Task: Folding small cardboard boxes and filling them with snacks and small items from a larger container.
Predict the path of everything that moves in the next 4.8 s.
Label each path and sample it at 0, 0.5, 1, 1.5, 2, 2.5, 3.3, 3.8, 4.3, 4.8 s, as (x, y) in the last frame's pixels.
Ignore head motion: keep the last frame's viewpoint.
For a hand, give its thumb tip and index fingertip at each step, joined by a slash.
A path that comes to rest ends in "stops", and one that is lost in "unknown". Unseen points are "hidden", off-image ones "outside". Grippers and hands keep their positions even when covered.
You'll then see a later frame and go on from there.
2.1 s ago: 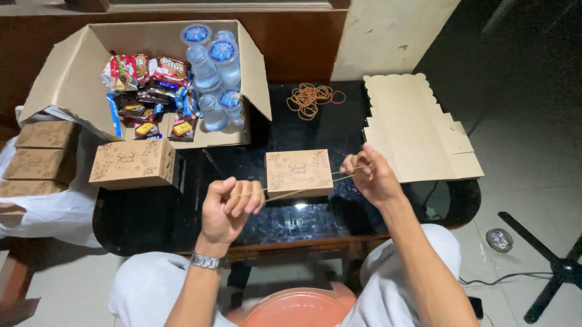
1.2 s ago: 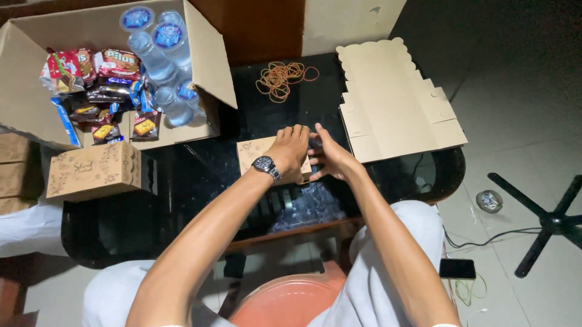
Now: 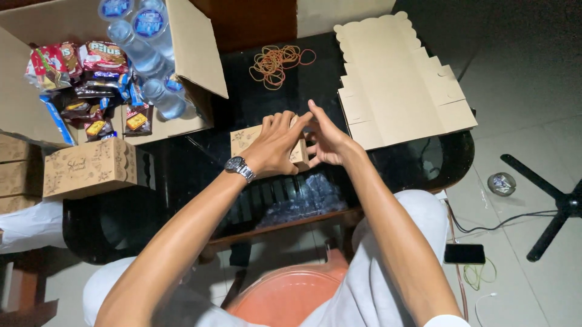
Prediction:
left hand: (293, 176)/(309, 119) (285, 174)/(291, 112) (253, 173)/(224, 117) (244, 156)/(232, 140) (286, 175)/(279, 114) (276, 171)/(277, 118) (273, 167)/(275, 116) (273, 169)/(272, 112) (271, 175)/(271, 119) (271, 163)/(266, 116)
right hand: (307, 97)/(294, 122) (287, 141)/(296, 140) (290, 136)/(296, 139) (297, 126)/(284, 138) (295, 139)/(283, 144) (296, 138)/(285, 140) (293, 135)/(282, 140) (300, 138)/(286, 145) (289, 142)/(295, 167) (287, 144)/(294, 163)

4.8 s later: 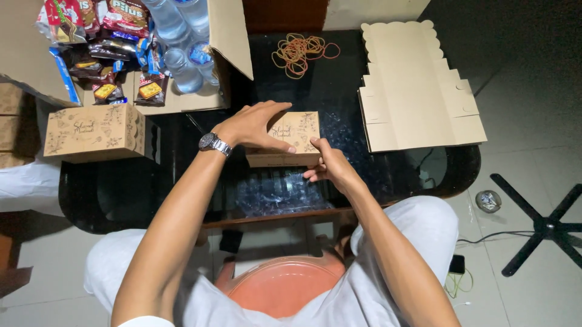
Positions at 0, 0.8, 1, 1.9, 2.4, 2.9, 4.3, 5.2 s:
small printed cardboard box: (283, 138) (288, 139) (289, 140) (294, 140) (293, 141) (290, 139) (88, 183) (77, 182)
left hand: (291, 154)/(289, 105) (286, 170)/(294, 114) (286, 171)/(295, 114) (299, 168)/(297, 113) (287, 141)/(268, 99) (263, 142)/(251, 122) (42, 183)/(43, 165) (32, 180)/(35, 156)
right hand: (308, 136)/(309, 157) (312, 139)/(331, 142) (313, 137)/(330, 123) (316, 137)/(326, 114) (318, 134)/(326, 113) (321, 131)/(323, 112) (117, 180)/(132, 151) (97, 184)/(123, 150)

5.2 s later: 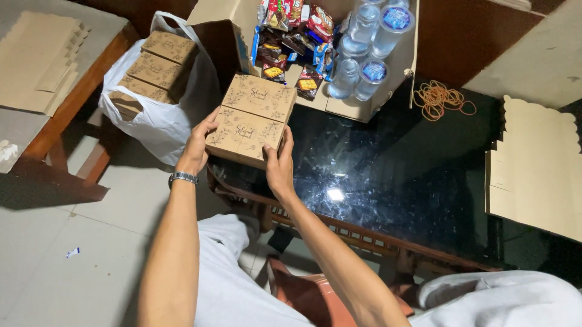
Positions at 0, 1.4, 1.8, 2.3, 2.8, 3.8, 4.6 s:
scalloped cardboard box blank: (540, 168) (540, 168) (540, 168) (540, 168) (548, 174) (568, 176) (526, 184)
left hand: (218, 122)/(222, 104) (200, 113)/(207, 109) (388, 174)/(394, 149) (391, 204)/(396, 177) (392, 203)/(398, 177) stops
right hand: (266, 145)/(288, 126) (383, 174)/(379, 167) (505, 179)/(529, 174) (491, 178)/(515, 175) (509, 177)/(520, 176) (564, 181)/(551, 188) (516, 184)/(527, 175)

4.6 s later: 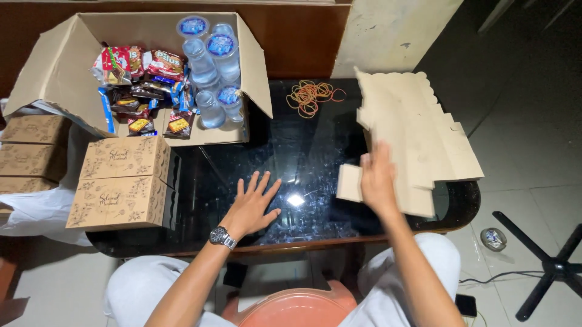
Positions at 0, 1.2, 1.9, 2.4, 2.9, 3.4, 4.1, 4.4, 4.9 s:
scalloped cardboard box blank: (393, 147) (306, 180) (302, 177) (302, 166) (301, 171) stops
left hand: (278, 213)/(280, 182) (303, 249)/(307, 208) (272, 239)/(279, 218) (258, 205)/(250, 206) (293, 234)/(304, 217) (308, 251)/(320, 216) (269, 259)/(273, 221) stops
right hand: (366, 156)/(378, 143) (320, 251)/(316, 202) (349, 230)/(337, 216) (350, 200)/(363, 177) (348, 202)/(356, 181) (318, 225)/(314, 211) (318, 226)/(315, 212) (287, 241)/(285, 222) (295, 233)/(295, 220)

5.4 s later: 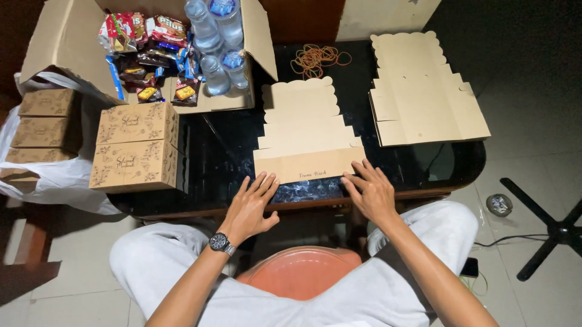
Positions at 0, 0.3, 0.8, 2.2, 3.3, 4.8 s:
scalloped cardboard box blank: (306, 133) (305, 132) (303, 140) (304, 145) stops
left hand: (276, 215)/(279, 182) (283, 204)/(279, 181) (297, 216)/(288, 168) (264, 167)/(247, 146) (305, 190)/(305, 175) (269, 195)/(269, 180)
right hand: (343, 181)/(344, 175) (358, 179)/(361, 173) (334, 197)/(338, 159) (345, 161)/(364, 136) (325, 178)/(319, 168) (319, 179)/(325, 173)

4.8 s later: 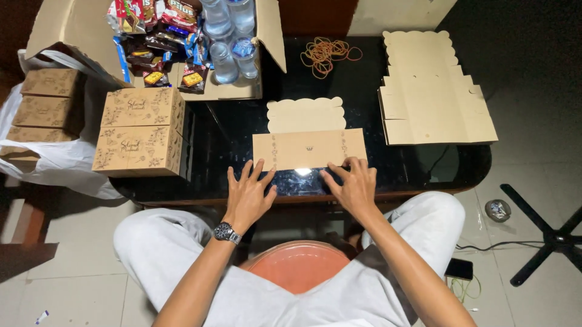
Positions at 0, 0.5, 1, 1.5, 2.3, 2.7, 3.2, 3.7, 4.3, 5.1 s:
left hand: (275, 187)/(274, 173) (290, 171)/(282, 165) (299, 135)/(297, 131) (305, 137)/(302, 133) (301, 131)/(300, 119) (303, 127)/(301, 108) (298, 130)/(293, 110) (346, 118)/(342, 105) (290, 125)/(287, 110) (277, 127)/(276, 109)
right hand: (325, 175)/(331, 169) (344, 163)/(352, 168) (307, 115)/(307, 103) (302, 110)/(300, 96) (306, 125)/(303, 118) (306, 124)/(303, 119) (340, 120)/(341, 110) (342, 122)/(342, 113) (343, 120)/(342, 109) (304, 112)/(308, 102)

